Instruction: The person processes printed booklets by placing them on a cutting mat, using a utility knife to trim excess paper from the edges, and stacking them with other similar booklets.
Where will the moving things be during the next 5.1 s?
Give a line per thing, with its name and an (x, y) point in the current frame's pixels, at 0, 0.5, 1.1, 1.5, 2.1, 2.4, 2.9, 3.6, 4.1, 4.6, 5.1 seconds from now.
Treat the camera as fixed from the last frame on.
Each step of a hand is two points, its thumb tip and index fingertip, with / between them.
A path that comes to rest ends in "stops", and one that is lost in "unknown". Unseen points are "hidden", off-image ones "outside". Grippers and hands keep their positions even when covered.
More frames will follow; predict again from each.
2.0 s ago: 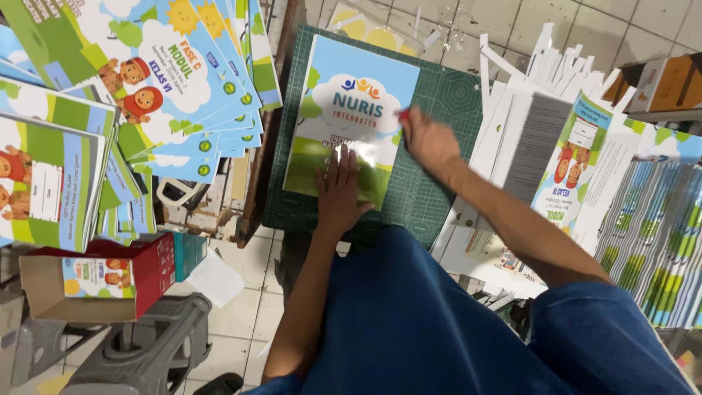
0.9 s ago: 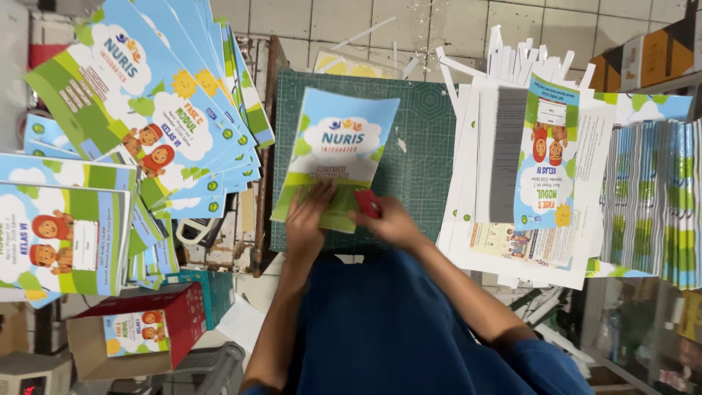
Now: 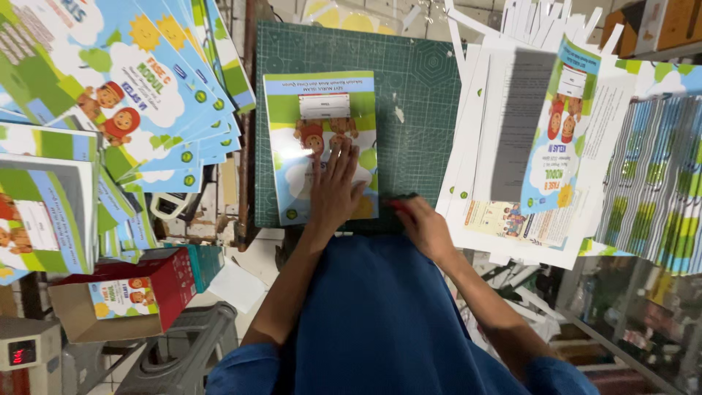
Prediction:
red utility knife: (399, 204) (382, 167) (384, 151) (377, 151) (372, 58) (371, 117) (366, 199) (444, 136) stops
blue and green illustrated booklet: (322, 148) (320, 147) (322, 138) (317, 142) (316, 127) (311, 111) (309, 117) (338, 138) (213, 202) (21, 218) (20, 209)
blue and green illustrated booklet: (93, 55) (93, 55) (93, 55) (93, 55) (93, 55) (93, 55) (93, 55) (93, 55) (93, 55) (86, 86) (137, 58)
left hand: (366, 183)/(352, 148) (360, 175)/(346, 143) (360, 174)/(344, 141) (355, 172)/(341, 140) (352, 161)/(340, 125) (344, 149)/(335, 114) (343, 150)/(333, 116) (356, 219)/(340, 182) (240, 222)/(175, 181) (79, 246)/(35, 276) (82, 233)/(15, 264)
right hand: (402, 213)/(401, 202) (392, 177)/(388, 166) (380, 151)/(384, 143) (377, 149)/(376, 138) (371, 59)/(379, 53) (367, 124)/(377, 117) (364, 207)/(365, 193) (375, 168)/(397, 138) (247, 195)/(220, 193) (167, 112)/(197, 77) (232, 72)/(245, 64)

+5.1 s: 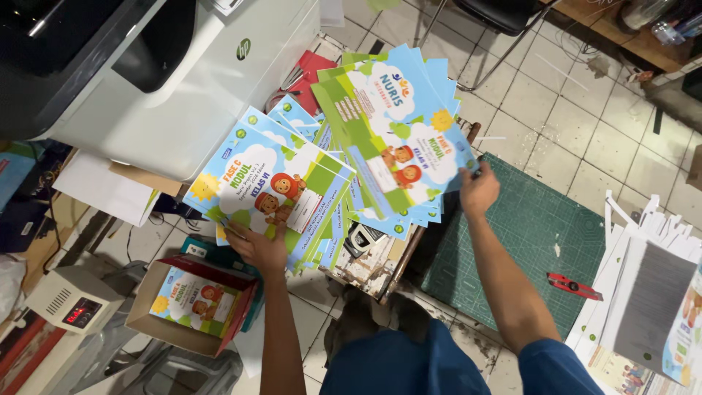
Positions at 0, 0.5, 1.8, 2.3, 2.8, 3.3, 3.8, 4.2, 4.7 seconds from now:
blue and green illustrated booklet: (267, 187) (249, 166) stops
blue and green illustrated booklet: (393, 132) (545, 177) (463, 253) (523, 244) (507, 244) (496, 241) (492, 240) (494, 239) (488, 236)
left hand: (286, 225)/(228, 223) (378, 213)/(393, 213) (420, 258)/(412, 243) (465, 232)/(466, 207) (461, 227)/(459, 204) (465, 230)/(455, 204) (467, 231)/(459, 204) (475, 254)/(475, 218) (484, 271)/(477, 222)
right hand: (462, 169)/(475, 168) (630, 192)/(635, 198) (541, 303)/(543, 299) (576, 318)/(597, 288) (518, 272)/(521, 245) (500, 268)/(499, 242) (494, 267)/(493, 243) (497, 267)/(495, 242) (514, 234)/(534, 212)

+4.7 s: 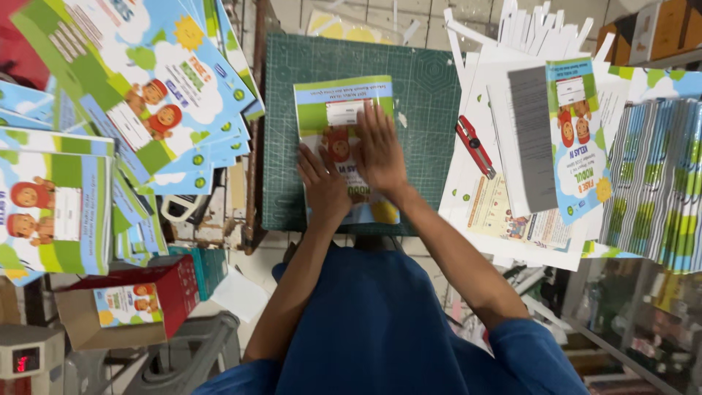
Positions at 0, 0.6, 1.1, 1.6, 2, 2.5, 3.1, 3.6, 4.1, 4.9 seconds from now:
red utility knife: (475, 146) (475, 146) (475, 146) (475, 146) (475, 146) (475, 146) (481, 136) (453, 143) (409, 199) (396, 148)
left hand: (358, 188)/(318, 147) (340, 168)/(315, 143) (344, 173)/(319, 144) (348, 165)/(320, 144) (352, 181)/(319, 146) (397, 196)/(393, 145) (387, 189)/(382, 138) (400, 199)/(386, 133) (386, 182)/(384, 133) (390, 188)/(372, 131)
right hand: (355, 145)/(363, 110) (339, 100)/(370, 56) (346, 125)/(371, 87) (349, 160)/(375, 123) (366, 213)/(365, 180) (367, 239)/(370, 205) (484, 170)/(509, 151) (463, 153)/(469, 144) (419, 208)/(418, 201) (402, 155)/(406, 148)

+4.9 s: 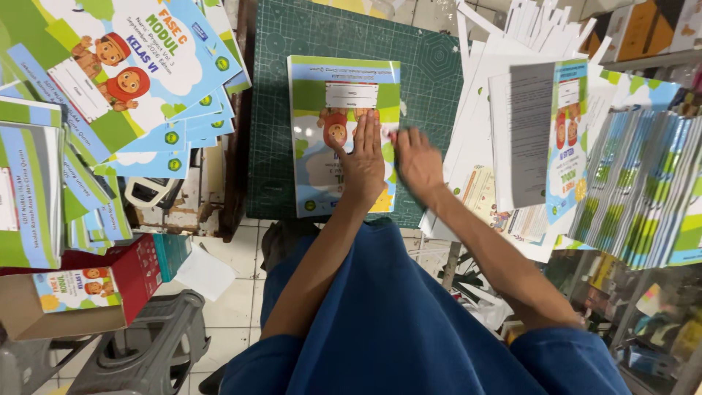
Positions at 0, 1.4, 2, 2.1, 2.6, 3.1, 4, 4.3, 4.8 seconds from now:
red utility knife: (394, 137) (413, 71) (394, 158) (393, 170) (384, 204) (441, 185) (469, 198) (445, 171) (434, 169)
blue and green illustrated booklet: (346, 136) (347, 119) (347, 113) (349, 115) (351, 121) (355, 127) (337, 151) (336, 122) (333, 121)
left hand: (385, 179)/(373, 118) (380, 173)/(363, 125) (374, 178)/(355, 142) (369, 173)/(356, 141) (367, 175)/(358, 145) (372, 221)/(359, 160) (373, 181)/(380, 149) (366, 184)/(365, 149) (375, 177)/(364, 136)
right hand: (401, 145)/(406, 139) (421, 77)/(425, 71) (397, 166)/(401, 154) (397, 179)/(400, 167) (392, 215)/(390, 200) (434, 188)/(444, 175) (401, 155)/(400, 148) (430, 161)/(450, 140) (432, 170)/(435, 164)

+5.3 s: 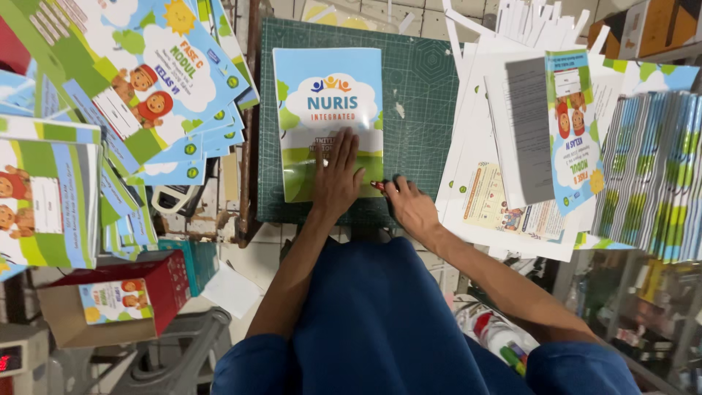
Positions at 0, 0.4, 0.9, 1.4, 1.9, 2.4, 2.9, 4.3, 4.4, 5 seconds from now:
red utility knife: (382, 187) (378, 100) (379, 99) (368, 38) (376, 185) (401, 37) (383, 137) (413, 166) (419, 166) (419, 166)
blue and green illustrated booklet: (329, 125) (329, 120) (330, 122) (328, 123) (335, 129) (336, 129) (338, 124) (308, 192) (318, 186) (293, 211)
left hand: (365, 169)/(354, 135) (365, 169)/(354, 136) (368, 174)/(353, 135) (367, 179)/(350, 135) (367, 190)/(350, 143) (366, 189)/(349, 143) (364, 177)/(347, 139) (298, 238)/(310, 221) (259, 236)/(260, 220) (262, 238)/(197, 220)
right hand: (388, 195)/(392, 189) (384, 109)/(389, 101) (387, 108)/(388, 100) (372, 43)/(379, 31) (383, 192)/(383, 182) (402, 44)/(413, 38) (380, 143)/(391, 134) (375, 176)/(391, 141) (371, 164)/(404, 130) (327, 197)/(324, 166)

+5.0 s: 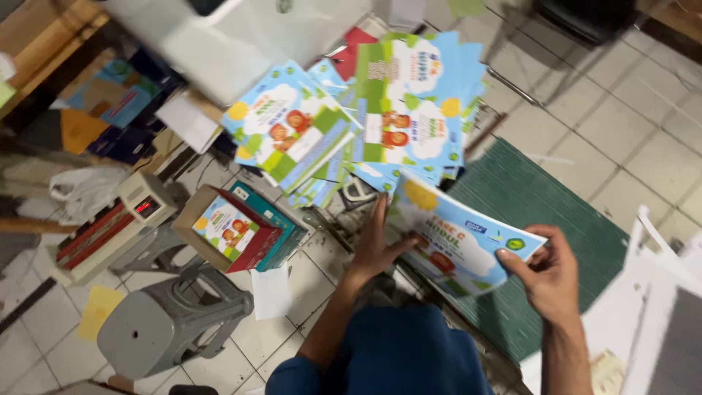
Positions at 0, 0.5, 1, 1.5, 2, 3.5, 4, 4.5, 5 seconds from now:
blue and green illustrated booklet: (461, 241) (296, 126) (296, 121) (292, 100) stops
blue and green illustrated booklet: (408, 101) (408, 101) (409, 97) (498, 128) (459, 192) (553, 266) (550, 251) (501, 224) (502, 222)
left hand: (412, 242)/(383, 196) (266, 156)/(247, 153) (304, 162)/(267, 139) (397, 161)/(405, 154) (418, 192)/(419, 185) (481, 202)/(465, 180) (467, 202)/(472, 175) (462, 195)/(465, 174) (467, 211)/(473, 180)
right hand: (504, 252)/(521, 231) (470, 170)/(480, 158) (449, 154)/(469, 151) (551, 165)/(559, 162) (512, 302)/(520, 281) (588, 349)/(606, 342) (631, 340)/(590, 310) (486, 234)/(497, 209) (476, 226)/(488, 203)

